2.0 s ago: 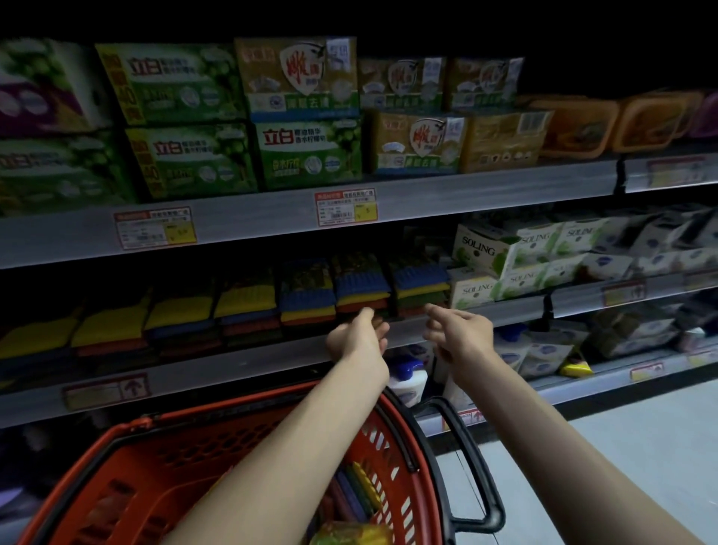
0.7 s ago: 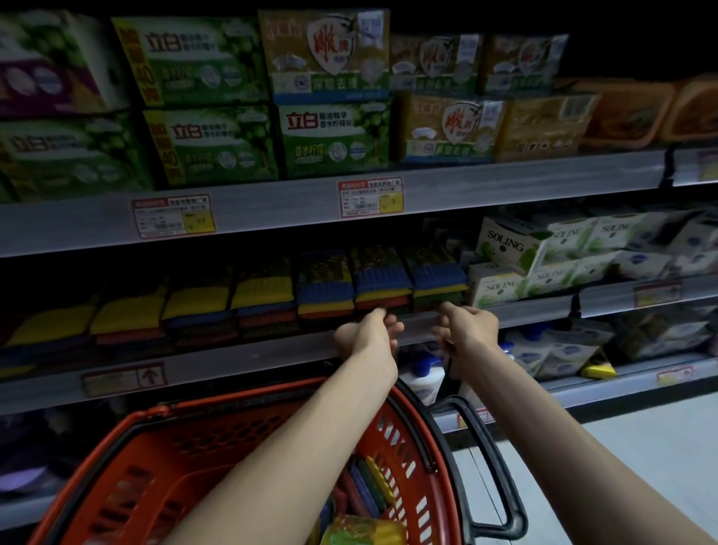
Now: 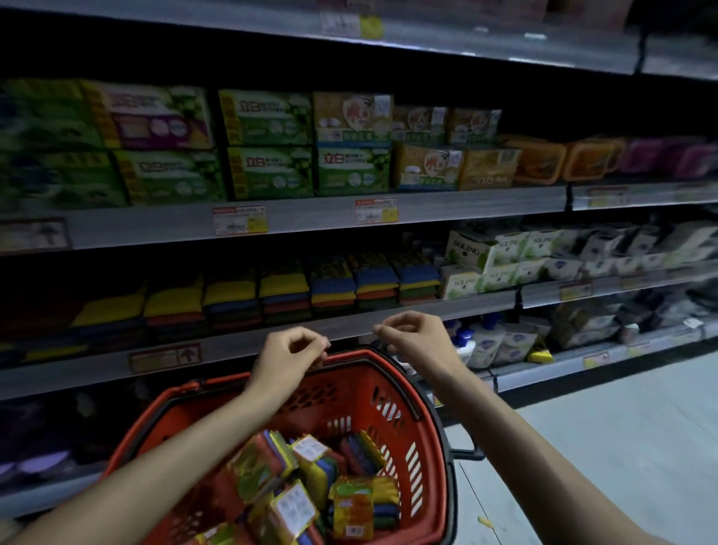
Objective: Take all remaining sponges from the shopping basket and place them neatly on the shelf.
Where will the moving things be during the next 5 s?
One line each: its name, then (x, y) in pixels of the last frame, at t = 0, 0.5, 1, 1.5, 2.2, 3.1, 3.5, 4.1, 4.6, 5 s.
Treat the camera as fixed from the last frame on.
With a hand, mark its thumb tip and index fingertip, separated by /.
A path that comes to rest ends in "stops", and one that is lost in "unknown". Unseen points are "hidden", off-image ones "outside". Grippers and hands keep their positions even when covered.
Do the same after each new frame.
red shopping basket: (297, 461) (297, 461) (297, 461) (322, 475) (369, 461) stops
yellow-topped sponge pack: (286, 515) (286, 515) (286, 515) (286, 515) (286, 515) (286, 515) (286, 515) (369, 524) (370, 478) (371, 399)
yellow-topped sponge pack: (365, 506) (365, 506) (365, 506) (365, 506) (365, 506) (425, 501) (419, 501) (420, 498) (425, 448) (435, 376)
left hand: (325, 337)/(330, 347) (202, 401)/(205, 390) (196, 516)/(192, 455) (198, 506)/(204, 456) (269, 489)/(273, 448) (270, 482)/(275, 452) (333, 498)/(363, 473) (348, 500)/(381, 477) (364, 510)/(374, 450) (373, 409)/(347, 396)
right hand: (373, 325)/(381, 332) (295, 395)/(307, 363) (353, 489)/(350, 429) (420, 487)/(415, 453) (466, 493)/(460, 462) (436, 507)/(431, 470) (420, 515)/(418, 480) (418, 507)/(427, 461) (418, 475)/(436, 410) (412, 376)/(448, 337)

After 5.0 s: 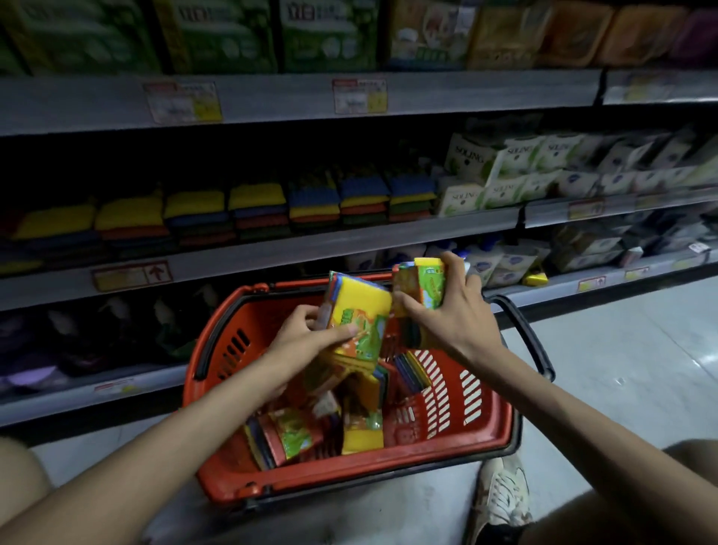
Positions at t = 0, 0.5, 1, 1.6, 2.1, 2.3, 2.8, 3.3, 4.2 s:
yellow-topped sponge pack: (357, 318) (316, 247) (346, 235) (360, 234) (381, 212) (397, 209) (416, 186) (434, 158) (421, 155)
yellow-topped sponge pack: (424, 294) (388, 256) (411, 276) (461, 287) (449, 293) (454, 294) (472, 275) (481, 268) (453, 240)
left hand: (355, 326)/(330, 314) (317, 240)/(313, 248) (349, 238)/(343, 236) (364, 227)/(330, 184) (397, 207)/(377, 159) (417, 191)/(371, 157) (420, 212)/(389, 194) (423, 170)/(412, 179) (392, 198)/(378, 165)
right hand: (397, 293)/(440, 254) (383, 246)/(434, 183) (401, 237)/(417, 232) (432, 230)/(422, 224) (405, 244)/(405, 214) (416, 242)/(414, 207) (447, 208)/(444, 188) (463, 204)/(462, 167) (433, 179)/(436, 153)

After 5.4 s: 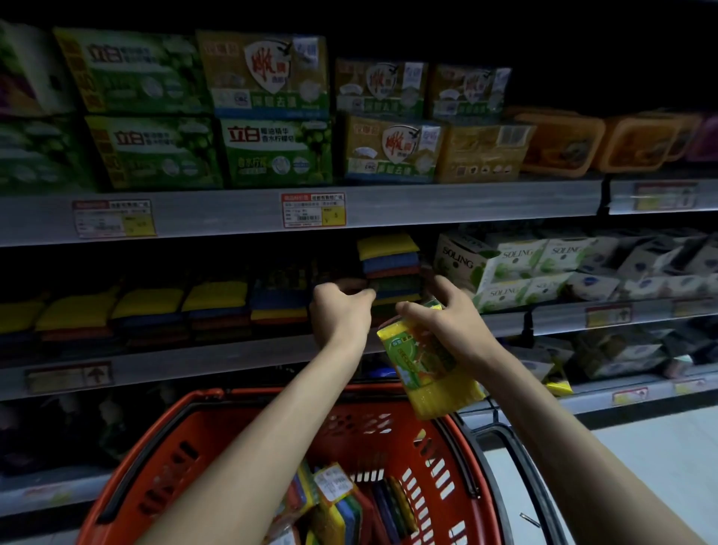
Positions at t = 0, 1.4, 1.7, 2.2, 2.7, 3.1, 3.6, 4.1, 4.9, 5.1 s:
yellow-topped sponge pack: (429, 362) (440, 371) (421, 379) (373, 397) (281, 314) (286, 293) (310, 272) (326, 269) (332, 264) (330, 262)
left hand: (370, 286)/(369, 292) (366, 293)/(362, 303) (360, 309)/(362, 323) (358, 412)/(347, 367) (270, 311)/(280, 320) (284, 309)/(284, 309) (303, 273)/(292, 286) (314, 266)/(287, 281) (314, 266)/(294, 278) (315, 260)/(299, 278)
right hand: (396, 301)/(412, 274) (404, 306)/(439, 267) (409, 297)/(415, 313) (386, 295)/(372, 326) (306, 328)/(315, 332) (313, 300)/(320, 310) (328, 277)/(341, 285) (394, 295)/(387, 307) (401, 285)/(394, 287) (401, 290)/(393, 290)

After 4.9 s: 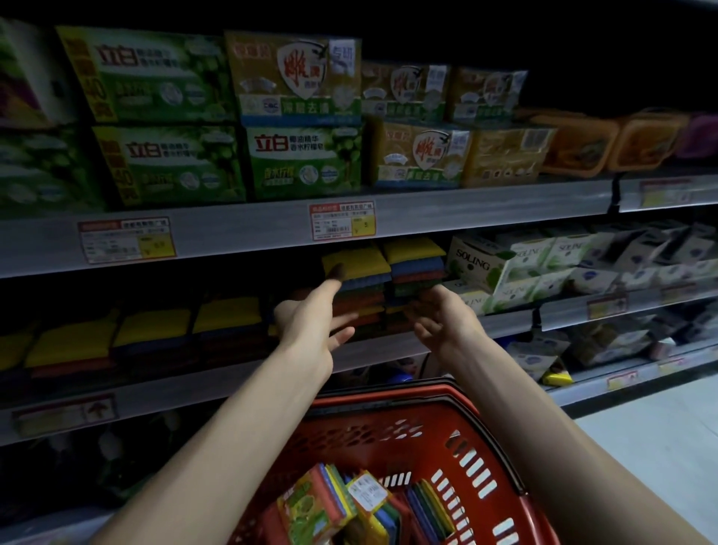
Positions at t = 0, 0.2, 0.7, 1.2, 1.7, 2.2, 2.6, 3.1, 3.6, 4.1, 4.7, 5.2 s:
left hand: (338, 278)/(316, 291) (340, 272)/(325, 292) (341, 301)/(324, 304) (354, 310)/(352, 320) (347, 310)/(352, 319) (354, 309)/(354, 317) (349, 301)/(337, 312) (352, 303)/(349, 310) (354, 302)/(352, 312) (363, 322)/(370, 328) (334, 459)/(341, 437) outside/(285, 496)
right hand: (420, 291)/(412, 293) (421, 296)/(413, 296) (423, 294)/(414, 295) (424, 291)/(415, 295) (424, 295)/(416, 298) (420, 296)/(411, 297) (428, 294)/(418, 293) (425, 299)/(419, 301) (421, 299)/(415, 304) (423, 325)/(416, 327) (402, 457)/(406, 431) outside/(441, 510)

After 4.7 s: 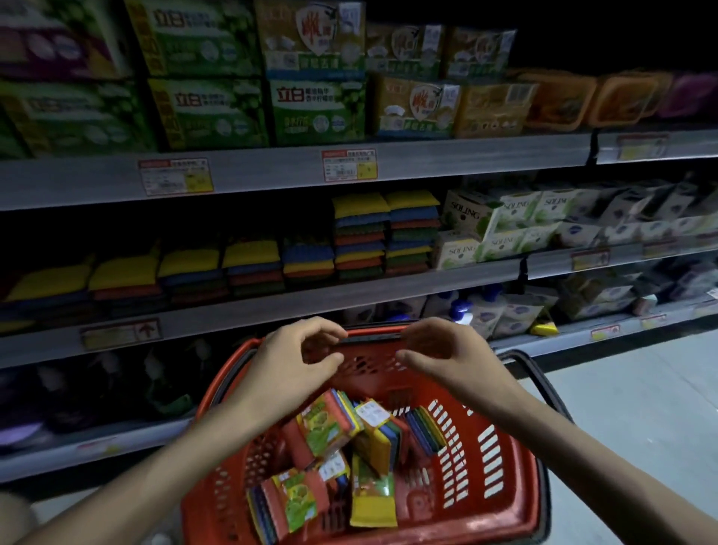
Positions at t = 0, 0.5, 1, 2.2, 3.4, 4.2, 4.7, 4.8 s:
red-topped sponge pack: (322, 426) (322, 426) (322, 426) (224, 457) (276, 432) (333, 334) (338, 363) (339, 361)
red-topped sponge pack: (287, 502) (287, 502) (287, 502) outside (197, 514) (236, 418) (209, 336) (210, 330)
left hand: (342, 356)/(348, 339) (296, 452)/(303, 395) (239, 514)/(233, 473) outside/(153, 513) (176, 529)/(184, 461) (205, 390)/(217, 342) (146, 304)/(153, 287) (146, 298)/(148, 283)
right hand: (396, 354)/(400, 338) (427, 455)/(430, 415) (430, 482)/(428, 444) (227, 479)/(250, 459) (240, 441)/(276, 396) (288, 300)/(312, 282) (275, 326)/(270, 337) (270, 323)/(277, 333)

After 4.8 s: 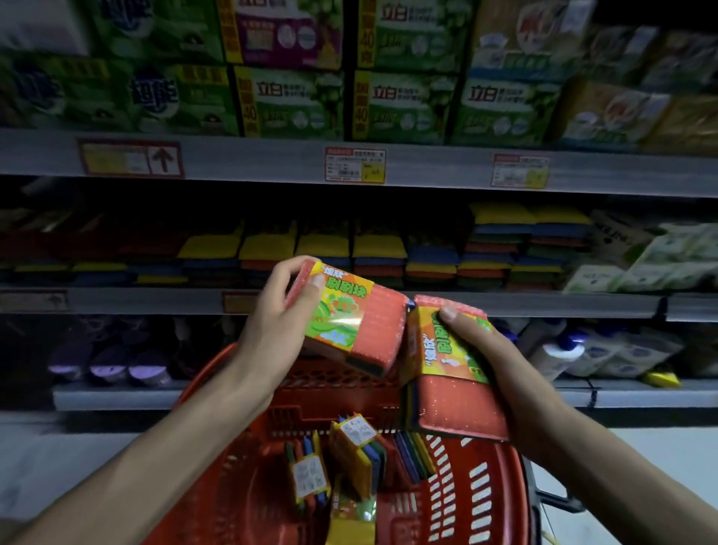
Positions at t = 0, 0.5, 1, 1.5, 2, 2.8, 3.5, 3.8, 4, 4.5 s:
red-topped sponge pack: (454, 369) (461, 369) (467, 329) (438, 342) (430, 345) (431, 342) (507, 333) (499, 395) (488, 412) (470, 406)
red-topped sponge pack: (348, 315) (358, 326) (364, 369) (409, 475) (414, 472) (419, 466) (369, 375) (359, 324) (380, 305) (412, 280)
left hand: (325, 276)/(322, 262) (368, 318)/(343, 284) (381, 355)/(359, 331) (426, 440)/(419, 402) (435, 385)/(420, 370) (443, 383)/(420, 373) (379, 380)/(361, 318) (357, 331)/(343, 284) (369, 294)/(352, 269) (426, 306)/(387, 246)
right hand: (434, 321)/(422, 331) (444, 326)/(449, 310) (474, 298)/(483, 276) (451, 312)/(441, 303) (434, 325)/(435, 315) (439, 311)/(436, 312) (499, 285)/(487, 287) (475, 339)/(454, 302) (453, 363)/(435, 299) (440, 358)/(447, 283)

